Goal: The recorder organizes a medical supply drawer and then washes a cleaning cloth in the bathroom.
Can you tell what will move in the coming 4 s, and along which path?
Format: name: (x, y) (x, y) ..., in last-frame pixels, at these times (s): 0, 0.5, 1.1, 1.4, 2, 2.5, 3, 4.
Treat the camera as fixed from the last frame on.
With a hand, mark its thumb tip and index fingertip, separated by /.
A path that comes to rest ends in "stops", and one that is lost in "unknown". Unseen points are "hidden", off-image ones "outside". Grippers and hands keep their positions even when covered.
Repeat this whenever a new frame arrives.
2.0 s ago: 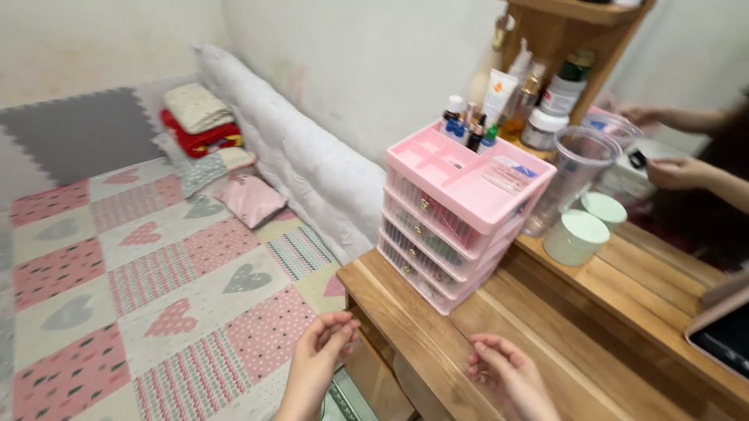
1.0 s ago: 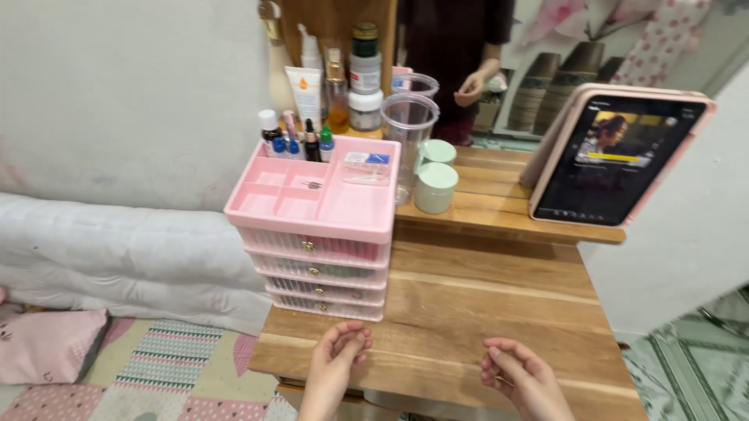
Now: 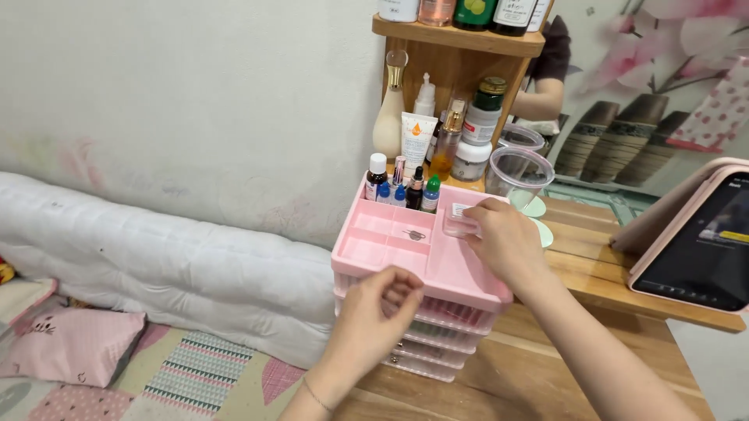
clear ribbed drawer with gold knob: (431, 309) (431, 309) (431, 309) (431, 309) (401, 304) (391, 331) (392, 334) (404, 299)
left hand: (416, 294)/(415, 287) (377, 249)/(379, 245) (370, 277)/(374, 271) (393, 316)/(391, 309) (404, 314)/(391, 310) (388, 381)/(372, 373) (390, 382)/(374, 374) (402, 310)/(397, 305)
right hand: (467, 238)/(467, 214) (468, 235)/(471, 224) (406, 228)/(406, 221) (412, 228)/(408, 223) (463, 270)/(462, 257) (429, 364)/(424, 348) (446, 318)/(441, 303) (514, 352)/(507, 334)

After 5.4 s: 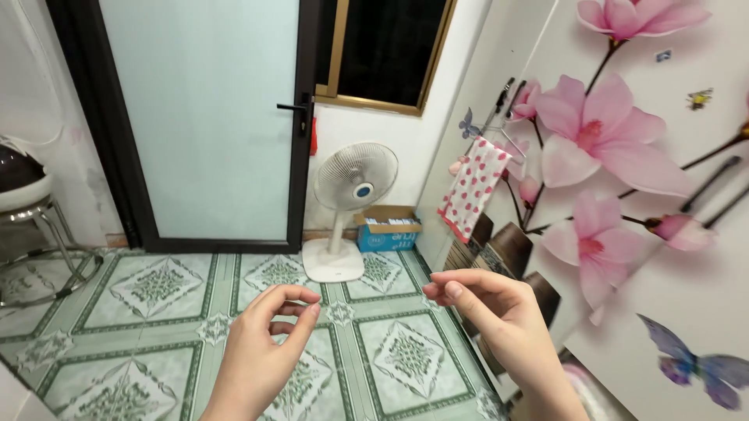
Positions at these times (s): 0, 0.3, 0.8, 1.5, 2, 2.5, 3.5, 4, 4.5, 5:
left hand: (315, 307)/(314, 297) (268, 218)/(271, 217) (261, 165)/(261, 164) (61, 128)/(58, 127) outside outside unknown
right hand: (451, 288)/(434, 278) (382, 206)/(374, 199) (360, 152)/(361, 142) (163, 94)/(156, 96) (91, 85)/(89, 91) outside unknown

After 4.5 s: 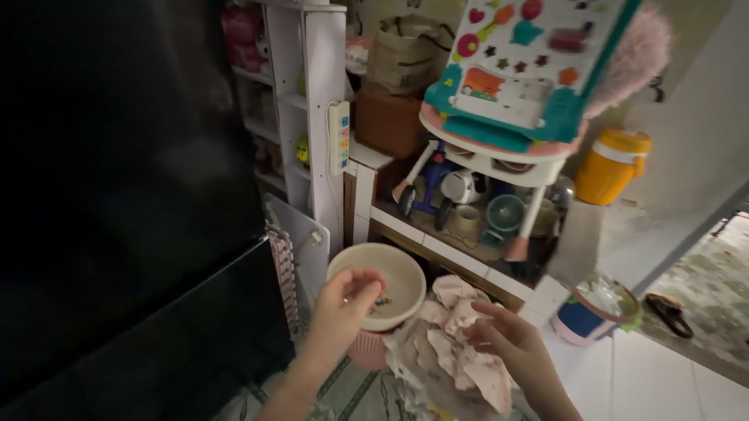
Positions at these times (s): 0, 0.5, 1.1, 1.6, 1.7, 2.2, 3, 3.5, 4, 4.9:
beige cleaning cloth: hidden hidden hidden hidden hidden (422, 174) (113, 381) outside outside outside
left hand: (376, 285)/(379, 280) (380, 170)/(379, 169) (365, 153)/(366, 154) (360, 167)/(362, 167) (359, 165)/(360, 166) (340, 162)/(342, 163) outside outside outside outside
right hand: (486, 320)/(475, 306) (419, 201)/(419, 202) (416, 177)/(417, 182) (413, 168)/(412, 173) (413, 167)/(411, 171) (405, 164)/(401, 167) (168, 326)/(149, 354) outside outside outside

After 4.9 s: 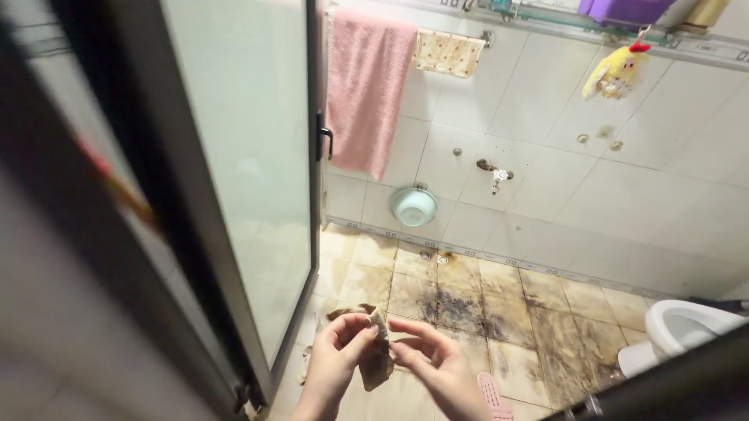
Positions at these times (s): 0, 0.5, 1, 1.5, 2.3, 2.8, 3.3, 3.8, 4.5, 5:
beige cleaning cloth: (372, 345) (424, 253) (540, 227) (591, 252) (659, 270) (651, 272) (713, 252) (748, 252) outside outside
left hand: (370, 326)/(371, 320) (431, 237)/(430, 241) (538, 217)/(534, 219) (613, 234)/(609, 231) (652, 253)/(655, 253) (655, 236)/(649, 243) (719, 223)/(704, 230) outside outside outside
right hand: (401, 345)/(394, 320) (433, 247)/(437, 237) (551, 224)/(549, 222) (637, 259)/(636, 259) (690, 278)/(686, 279) (724, 287)/(721, 288) outside outside outside outside

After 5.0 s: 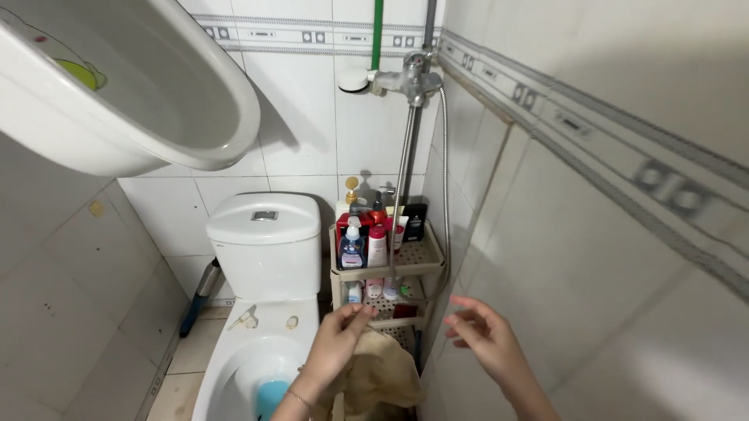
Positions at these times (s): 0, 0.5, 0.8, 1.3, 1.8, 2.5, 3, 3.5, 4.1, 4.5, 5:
beige cleaning cloth: (377, 374) (378, 274) (406, 243) (407, 234) (391, 226) (313, 197) (309, 179) (322, 164) (346, 143) (343, 164) (332, 174)
metal shower hose: (445, 240) (445, 240) (455, 201) (452, 192) (416, 181) (345, 151) (418, 158) (395, 137) stops
white bottle with pink flip cap: (377, 248) (377, 248) (377, 248) (377, 248) (377, 248) (377, 248) (377, 248) (377, 248) (377, 248) (377, 248) (373, 233)
left hand: (368, 310)/(375, 312) (388, 237)/(386, 235) (398, 210)/(390, 207) (408, 209)/(407, 212) (394, 187)/(392, 192) (306, 157)/(301, 156) (311, 149)/(302, 154) (332, 143)/(326, 147) (357, 111)/(351, 116) (346, 134)/(342, 141) (334, 150)/(332, 158)
right hand: (457, 318)/(452, 301) (440, 232)/(456, 223) (445, 207)/(450, 216) (453, 202)/(454, 206) (401, 161)/(409, 175) (371, 147)/(365, 153) (405, 164)/(409, 173) (429, 151)/(431, 162) (422, 72)/(430, 52) (379, 174)/(382, 169) (372, 253)/(394, 230)

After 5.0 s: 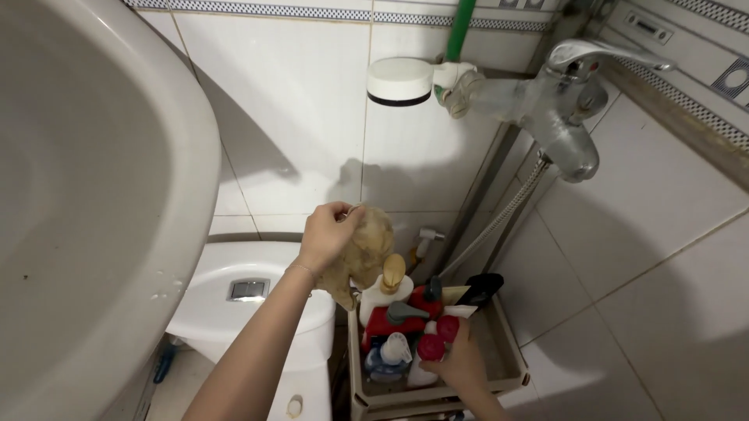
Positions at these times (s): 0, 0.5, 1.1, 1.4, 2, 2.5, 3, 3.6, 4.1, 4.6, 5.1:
beige cleaning cloth: (358, 251) (356, 250) (356, 250) (355, 248) (354, 243) (385, 205) (402, 178) (399, 183) (391, 176) (396, 192) (383, 182)
chrome faucet lever: (606, 54) (606, 54) (606, 54) (606, 54) (606, 54) (571, 61) (575, 51) (583, 60) stops
left hand: (361, 209)/(356, 215) (356, 210)/(351, 216) (359, 207)/(355, 214) (356, 206)/(352, 214) (358, 195)/(352, 202) (396, 151)/(387, 153) (404, 126)/(396, 130) (395, 136)/(400, 145) (373, 179)/(361, 170) (367, 148)/(383, 158) (341, 142)/(364, 151)
right hand: (418, 370)/(449, 318) (424, 366)/(445, 337) (429, 350)/(462, 321) (424, 356)/(434, 327) (450, 324)/(477, 286) (584, 55)/(609, 28) (610, 50)/(600, 25) (397, 169)/(423, 136) (408, 143)/(410, 139) (422, 154)/(423, 155) (415, 164)/(412, 171)

